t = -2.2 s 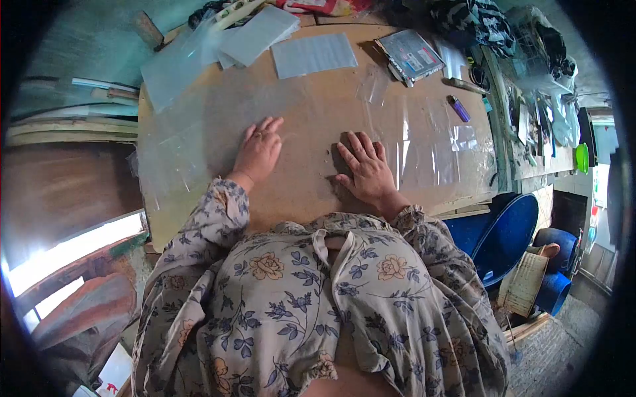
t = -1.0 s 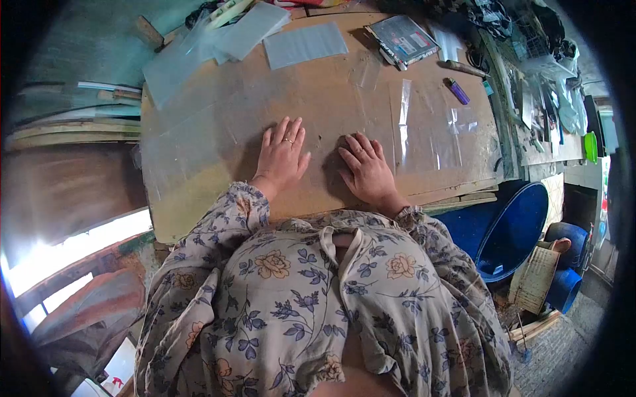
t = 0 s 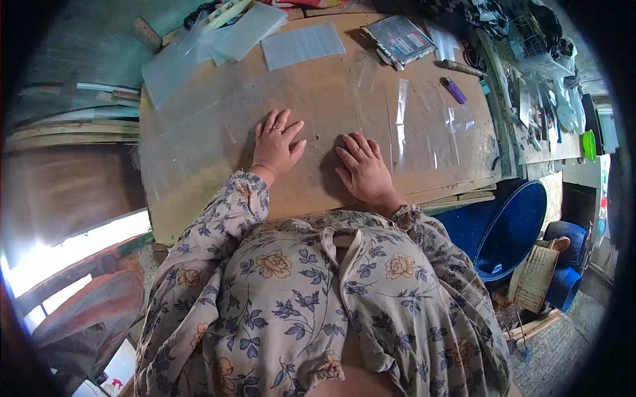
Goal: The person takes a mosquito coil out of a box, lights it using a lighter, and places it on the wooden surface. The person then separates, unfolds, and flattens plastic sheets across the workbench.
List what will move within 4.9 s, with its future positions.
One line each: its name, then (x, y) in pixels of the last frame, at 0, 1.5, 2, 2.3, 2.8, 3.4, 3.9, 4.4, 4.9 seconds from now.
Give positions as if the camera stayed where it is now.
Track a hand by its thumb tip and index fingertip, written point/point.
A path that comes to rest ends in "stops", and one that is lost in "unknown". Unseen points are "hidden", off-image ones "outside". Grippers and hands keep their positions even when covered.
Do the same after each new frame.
dark curved mosquito coil piece: (494, 163) (382, 120) (308, 134) (309, 134) (309, 134) (441, 123) (499, 159) (500, 158) (498, 164)
right hand: (342, 168)/(343, 149) (404, 129)/(399, 125) (323, 133)/(321, 128) (323, 132)/(321, 128) (323, 132)/(321, 127) (448, 134)/(445, 130) (496, 161)/(496, 162) (493, 157)/(497, 161) (424, 158)/(430, 146)

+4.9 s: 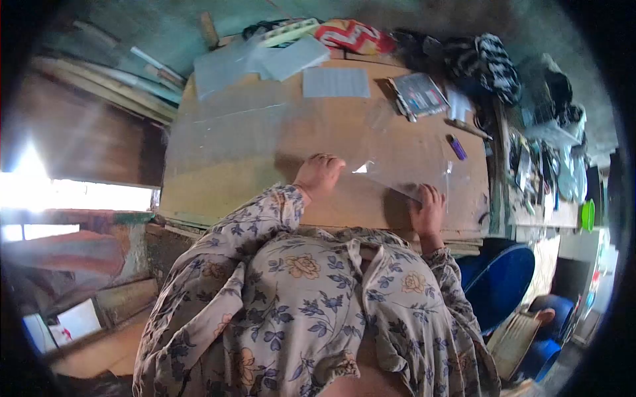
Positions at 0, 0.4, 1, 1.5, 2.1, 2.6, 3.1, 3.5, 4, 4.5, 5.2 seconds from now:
long clear plastic sheet: (386, 174) (363, 144) (212, 112) (228, 138) (226, 129) (220, 130) (214, 130) (214, 130) (214, 130) hidden hidden
stack of translucent plastic bags: (336, 82) (336, 82) (336, 82) (336, 82) (336, 82) (336, 82) (329, 84) (351, 58) (359, 72) stops
long clear plastic sheet: hidden hidden hidden hidden hidden hidden hidden hidden hidden (253, 125) (279, 143)
left hand: (338, 169)/(339, 165) (292, 138)/(295, 132) (151, 105)/(149, 103) (179, 156)/(181, 152) (251, 153)/(249, 129) unknown
right hand: (414, 199)/(422, 189) (442, 149)/(441, 144) (274, 60)/(271, 55) (292, 133)/(290, 129) (346, 125)/(357, 109) (356, 113)/(358, 96) (352, 97)/(353, 93) (373, 72)/(377, 67) (377, 87)/(380, 81) (298, 134)/(299, 116) (316, 114)/(317, 111)

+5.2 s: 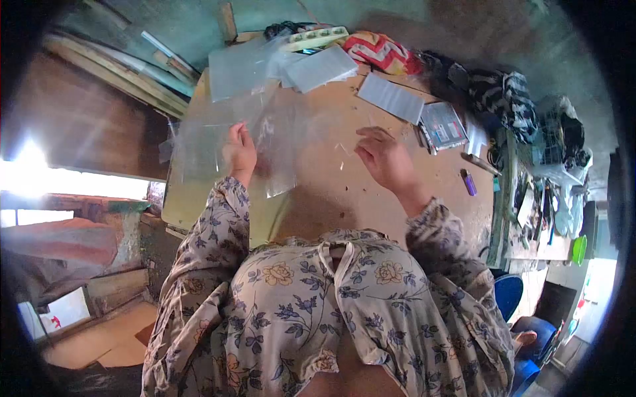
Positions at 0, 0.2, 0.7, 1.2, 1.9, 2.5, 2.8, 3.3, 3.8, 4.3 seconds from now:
long clear plastic sheet: (303, 154) (338, 181) (366, 205) (352, 204) (367, 204) (362, 202) (375, 210) stops
small clear plastic piece: (405, 147) (405, 147) (405, 147) (405, 147) (405, 147) (405, 147) (406, 147) (423, 180) (428, 210) (418, 216)
left hand: (244, 129)/(242, 125) (280, 148)/(270, 131) (336, 216)/(346, 189) (296, 195)/(290, 170) (356, 214)/(369, 188) (357, 212)/(367, 186) (358, 212)/(368, 185) (357, 212)/(367, 185) (421, 203)/(416, 193) (412, 189)/(407, 191)
right hand: (363, 150)/(365, 146) (405, 197)/(406, 194) (405, 243)/(415, 224) (406, 240)/(418, 220) (411, 220)/(425, 199) (423, 158)/(424, 144) (398, 148)/(398, 129) (429, 160)/(423, 163) (446, 207)/(428, 193) (444, 213)/(444, 213)

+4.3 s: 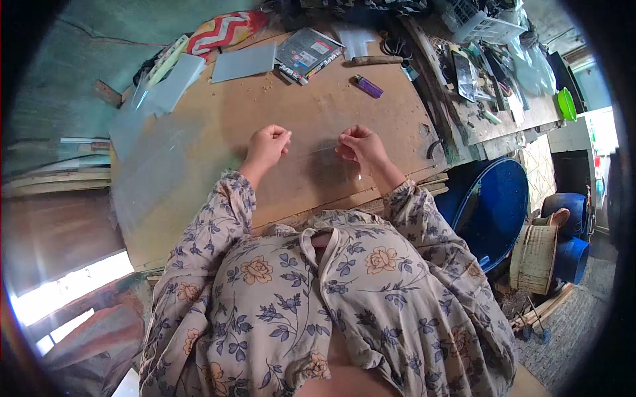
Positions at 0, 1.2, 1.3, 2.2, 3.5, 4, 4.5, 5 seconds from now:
small clear plastic piece: (323, 154) (342, 150) (343, 150) (350, 136) stops
left hand: (288, 133)/(286, 137) (321, 161)/(321, 138) (326, 159)/(327, 136) (334, 149)/(330, 117) (335, 139)/(336, 119) stops
right hand: (342, 136)/(344, 136) (366, 155)/(368, 137) (363, 155)/(366, 137) (361, 155)/(357, 139) (364, 149)/(360, 133) (363, 149)/(360, 134) (364, 150)/(361, 133) (457, 153)/(461, 150)

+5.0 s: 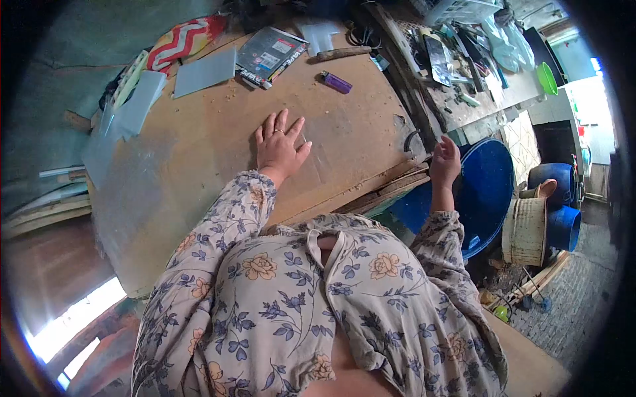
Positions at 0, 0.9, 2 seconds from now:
dark curved mosquito coil piece: (408, 140) (324, 132) (315, 135)
right hand: (436, 143)/(440, 139) (338, 137)/(338, 133) (328, 138)/(328, 135)

